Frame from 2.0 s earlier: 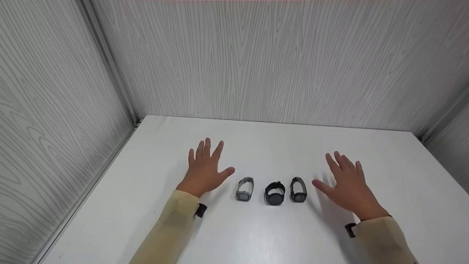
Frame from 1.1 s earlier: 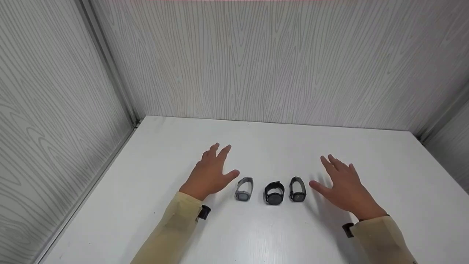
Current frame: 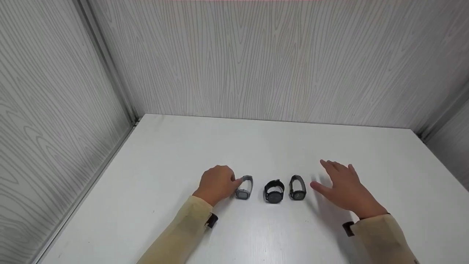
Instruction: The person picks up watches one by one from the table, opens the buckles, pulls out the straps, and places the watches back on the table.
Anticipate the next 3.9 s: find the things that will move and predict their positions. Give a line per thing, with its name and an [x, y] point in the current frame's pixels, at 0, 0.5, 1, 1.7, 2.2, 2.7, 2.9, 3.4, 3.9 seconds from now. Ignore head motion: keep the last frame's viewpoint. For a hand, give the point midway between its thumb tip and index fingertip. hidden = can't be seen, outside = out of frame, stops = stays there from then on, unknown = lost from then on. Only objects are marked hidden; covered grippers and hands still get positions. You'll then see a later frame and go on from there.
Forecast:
gray wristwatch: [244, 188] [243, 190] [248, 180] [270, 179] [279, 174] [276, 170] [277, 169] [276, 172] [281, 176]
left hand: [234, 180] [234, 182] [238, 173] [256, 168] [267, 164] [275, 168] [276, 169] [276, 164] [274, 172]
right hand: [313, 169] [313, 170] [310, 174] [277, 166] [281, 165] [278, 166] [280, 163] stops

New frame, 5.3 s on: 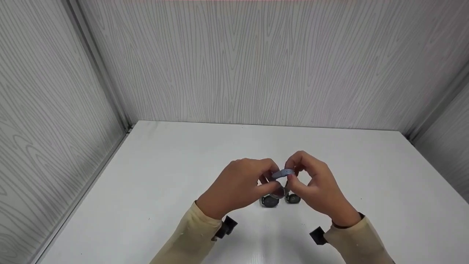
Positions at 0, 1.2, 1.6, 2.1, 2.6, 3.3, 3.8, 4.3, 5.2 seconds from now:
gray wristwatch: [281, 181] [282, 186] [277, 187] [272, 192] [273, 196] [273, 192] [272, 195] stops
right hand: [285, 170] [281, 174] [283, 176] [283, 180] [288, 181] [279, 174] [278, 179] [281, 183] [285, 180]

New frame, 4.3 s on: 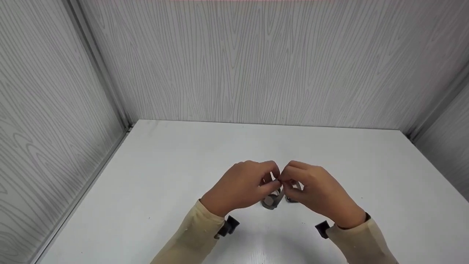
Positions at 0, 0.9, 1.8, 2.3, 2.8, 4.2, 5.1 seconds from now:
right hand: [282, 182] [286, 179] [275, 176] [274, 180] [273, 177] [275, 168] [276, 168]

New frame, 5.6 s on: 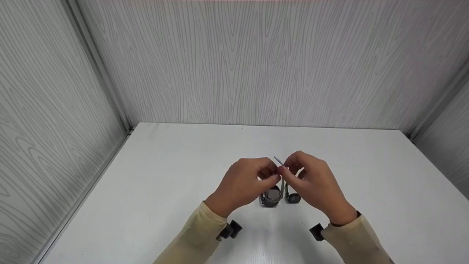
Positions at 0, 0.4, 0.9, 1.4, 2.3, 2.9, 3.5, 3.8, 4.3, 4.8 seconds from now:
gray wristwatch: [274, 188] [274, 188] [274, 189] [273, 188] [272, 190] [272, 191] [270, 193] [270, 193] [269, 197] [268, 199]
left hand: [276, 172] [276, 172] [275, 174] [276, 171] [273, 174] [277, 175] [275, 179] [275, 178] [272, 181] [271, 183]
right hand: [278, 167] [280, 168] [281, 172] [280, 170] [275, 171] [275, 169] [271, 171] [271, 171] [270, 175] [269, 177]

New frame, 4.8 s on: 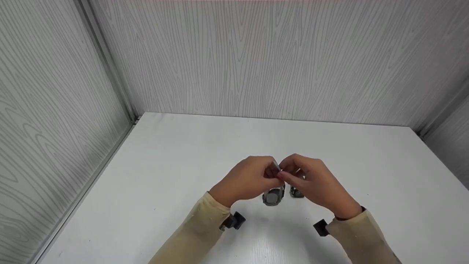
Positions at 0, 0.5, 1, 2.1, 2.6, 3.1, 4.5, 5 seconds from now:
gray wristwatch: [274, 192] [275, 191] [279, 191] [276, 189] [278, 187] [277, 187] [276, 187] [275, 180]
left hand: [277, 177] [278, 177] [282, 174] [281, 173] [279, 169] [277, 167] [280, 169] [278, 160]
right hand: [275, 171] [276, 170] [281, 167] [281, 166] [282, 164] [283, 164] [279, 163] [277, 167]

